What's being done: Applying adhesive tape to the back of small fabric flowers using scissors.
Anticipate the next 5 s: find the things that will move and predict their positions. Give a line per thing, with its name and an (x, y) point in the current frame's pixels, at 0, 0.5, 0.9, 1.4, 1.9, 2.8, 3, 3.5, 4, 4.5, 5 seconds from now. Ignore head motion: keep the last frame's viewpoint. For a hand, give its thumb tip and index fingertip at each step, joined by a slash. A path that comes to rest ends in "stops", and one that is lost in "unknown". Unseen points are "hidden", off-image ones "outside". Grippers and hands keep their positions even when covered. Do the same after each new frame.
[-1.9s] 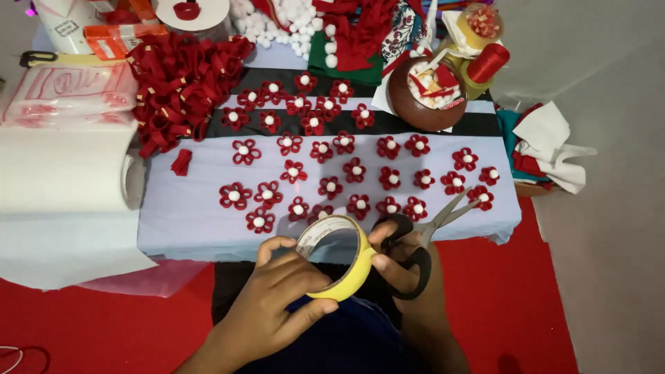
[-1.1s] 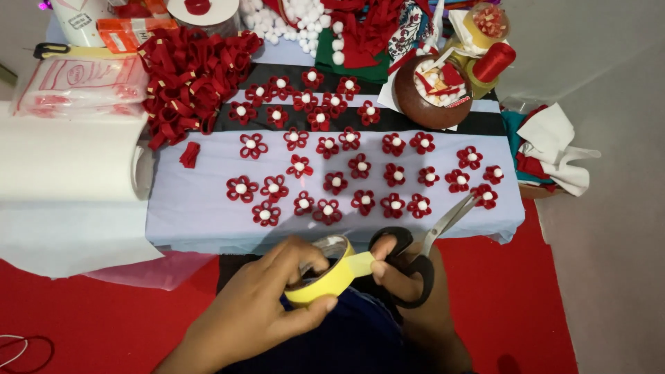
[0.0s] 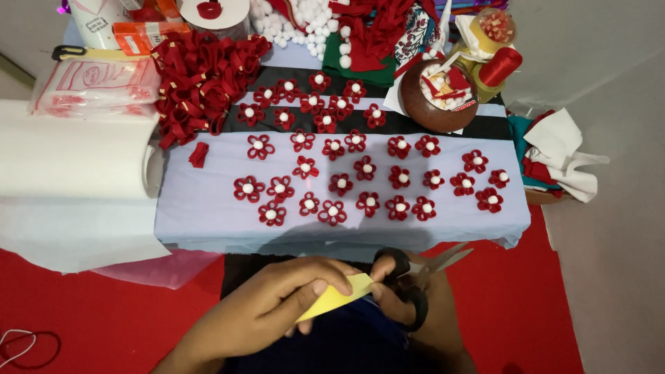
yellow tape roll: (328, 297) (328, 267) (323, 226) (309, 227) (304, 229) (304, 230) (304, 230) (307, 233) (324, 242) (316, 246) (316, 248)
black-handled scissors: (418, 275) (418, 243) (417, 210) (374, 254) (372, 254) (373, 254) (374, 254) (371, 256) (396, 261) stops
left hand: (325, 283)/(352, 294) (339, 275)/(362, 254) (333, 227)/(359, 203) (326, 233)/(351, 203) (327, 238)/(353, 204) (326, 240)/(351, 204) (327, 242)/(354, 204) (327, 240)/(353, 204) (317, 252)/(363, 219) (317, 256)/(363, 237) (312, 256)/(368, 246)
right hand: (366, 282)/(376, 288) (368, 254)/(372, 260) (389, 231)/(386, 202) (359, 290)/(360, 268) (358, 286)/(359, 273) (359, 283)/(360, 274) (360, 281)/(362, 276) (357, 288)/(355, 267) (405, 296)/(393, 281) (415, 298)/(394, 276) (417, 297)/(407, 277)

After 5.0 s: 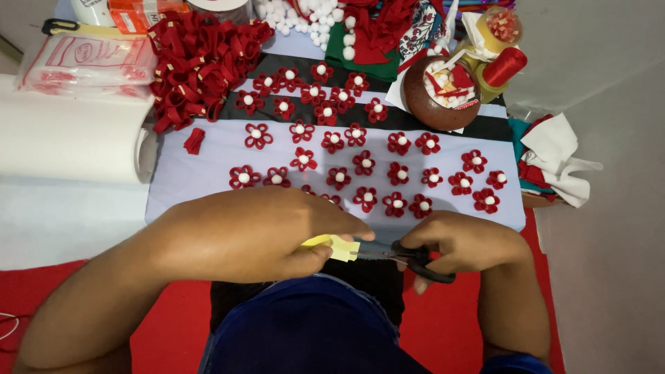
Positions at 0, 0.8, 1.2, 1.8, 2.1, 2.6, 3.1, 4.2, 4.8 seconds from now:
yellow tape roll: (319, 241) (318, 243) (316, 243) (315, 244) (305, 237) (165, 187) (170, 203) (183, 200) (183, 200)
black-handled scissors: (399, 256) (397, 259) (397, 261) (397, 260) (395, 261) (376, 256) (340, 245) (347, 256) (371, 213)
small yellow tape piece: hidden hidden hidden (353, 268) (355, 268) (360, 220) (319, 210) (296, 214) (327, 226)
left hand: (315, 248)/(372, 241) (308, 254)/(372, 245) (310, 252)/(371, 244) (311, 253)/(369, 248) (306, 248)/(360, 240) (182, 195)/(177, 136) (209, 197)/(212, 157) (297, 212)/(297, 220) (321, 228)/(323, 227)
right hand: (417, 294)/(406, 273) (417, 294)/(413, 277) (415, 294)/(405, 277) (421, 277)/(405, 279) (419, 279)/(408, 284) (366, 287)/(360, 277) (327, 269)/(330, 265) (327, 263)/(327, 262) (332, 230)/(331, 226)

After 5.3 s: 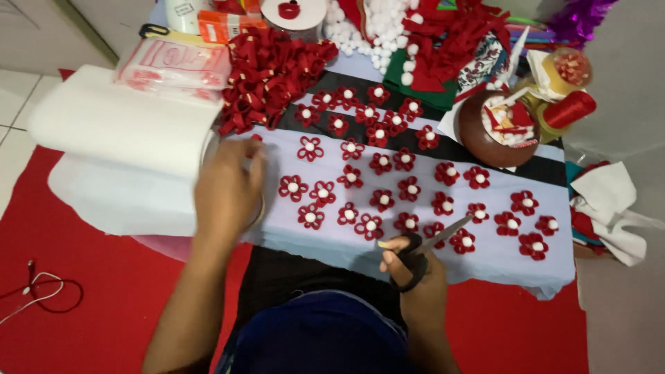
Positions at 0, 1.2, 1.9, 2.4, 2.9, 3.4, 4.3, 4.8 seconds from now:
black-handled scissors: (424, 247) (420, 255) (419, 256) (419, 256) (436, 250) (460, 257) (456, 270) (441, 288)
small yellow tape piece: (382, 244) (380, 248) (380, 249) (379, 249) (394, 226) (412, 221) (410, 226) (419, 227)
small red fabric strip: hidden hidden hidden (249, 137) (358, 201) (400, 259) (397, 257) (396, 250)
left hand: (260, 154)/(256, 148) (248, 139)/(238, 145) (249, 134)/(252, 140) (240, 142)/(250, 142) (347, 216)/(361, 211) (397, 267)/(399, 262) (395, 261)/(387, 250) (392, 255)/(389, 249)
right hand: (388, 252)/(384, 249) (388, 263)/(381, 252) (387, 265)/(382, 253) (387, 265)/(382, 253) (399, 256)/(393, 230) (408, 252)/(404, 246) (404, 258)/(411, 234) (413, 255)/(398, 253)

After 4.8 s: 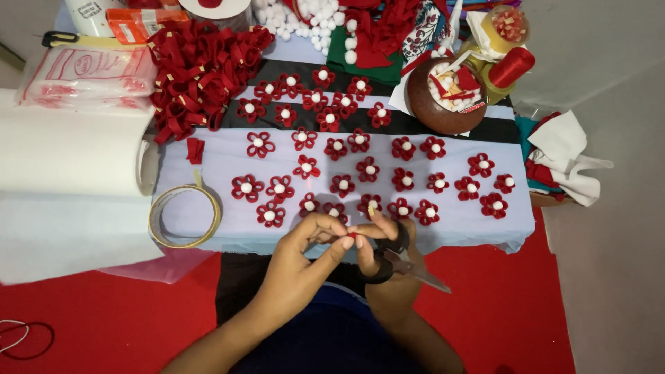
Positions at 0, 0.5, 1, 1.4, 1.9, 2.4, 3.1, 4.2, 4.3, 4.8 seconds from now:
black-handled scissors: (400, 266) (411, 226) (404, 235) (398, 235) (396, 249) (394, 265) (391, 258) (418, 274) (418, 272) (405, 268)
small yellow tape piece: (372, 209) (363, 239) (360, 240) hidden hidden hidden hidden hidden hidden hidden
small red fabric strip: (352, 236) (349, 236) (354, 239) (355, 239) (355, 239) (358, 237) (351, 245) (367, 255) stops
left hand: (349, 241)/(345, 235) (346, 240)/(348, 231) (352, 244)/(352, 241) (352, 244)/(351, 241) (352, 246)/(349, 245) (352, 244)/(351, 238) (346, 246)/(343, 245) (355, 306)/(363, 244) (352, 302)/(356, 239) (357, 301)/(360, 237)
right hand: (371, 237)/(353, 239) (367, 239)/(364, 241) (364, 241)/(362, 241) (360, 240)/(361, 245) (361, 239)/(369, 233) (362, 235)/(369, 239) (355, 248)/(357, 243) (374, 256)/(379, 260) (374, 255)/(376, 257) (368, 253)/(371, 255)

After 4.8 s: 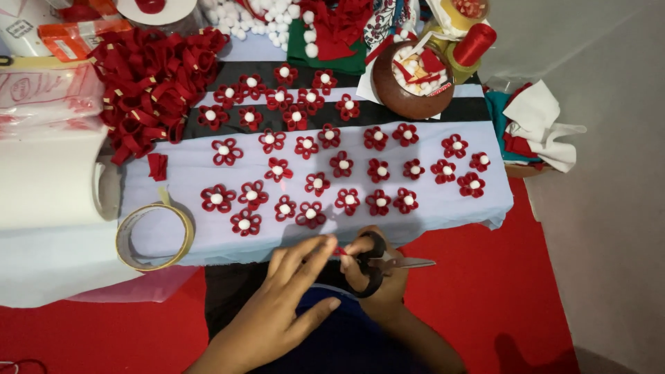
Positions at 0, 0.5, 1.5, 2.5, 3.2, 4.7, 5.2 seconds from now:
black-handled scissors: (382, 264) (453, 212) (444, 198) (465, 202) (444, 190) (445, 193) (442, 186)
small red fabric strip: (340, 251) (438, 198) (436, 199) (431, 193) stops
left hand: (337, 304)/(334, 238) (327, 282)/(333, 246) (335, 278)/(343, 254) (314, 265)/(325, 245) (285, 251)/(297, 238) stops
right hand: (344, 253)/(348, 255) (444, 204)/(446, 201) (442, 210)/(447, 198) (446, 209)/(448, 197) (438, 202)/(435, 197) (432, 199)/(444, 208) (440, 200)/(448, 208)

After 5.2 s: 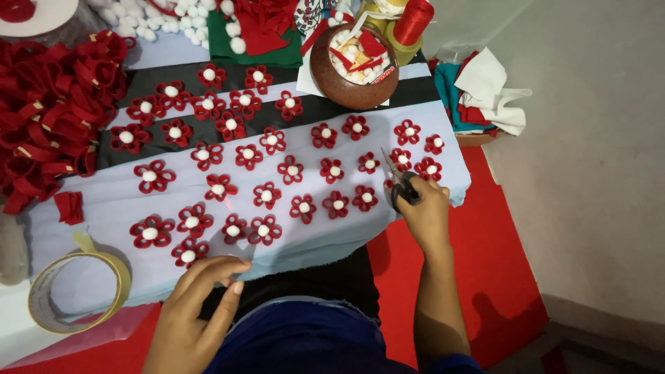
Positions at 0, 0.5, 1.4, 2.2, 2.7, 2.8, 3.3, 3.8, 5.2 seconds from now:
yellow tape roll: (80, 291) (80, 291) (80, 291) (80, 291) (80, 291) (80, 291) (80, 291) (76, 291) (215, 338)
black-handled scissors: (399, 178) (399, 176) (423, 201) (334, 256) (315, 271) (305, 283) (266, 303) (437, 195) (305, 302)
small red fabric strip: hidden hidden hidden hidden (18, 231) (97, 255) (228, 327) (413, 197) (391, 222)
left hand: (237, 286)/(249, 269) (238, 286)/(249, 267) outside (62, 210)/(43, 214) (31, 211)/(35, 231) (110, 252)/(135, 244) (249, 318)/(241, 347) (144, 293)/(99, 302) outside/(215, 347)
right hand: (398, 192)/(407, 200) (394, 190)/(400, 195) (422, 211)/(393, 201) (331, 276)/(309, 278) (311, 309)/(286, 287) (297, 325)/(269, 289) (248, 314)/(256, 312) (422, 205)/(423, 209) (324, 359)/(278, 312)

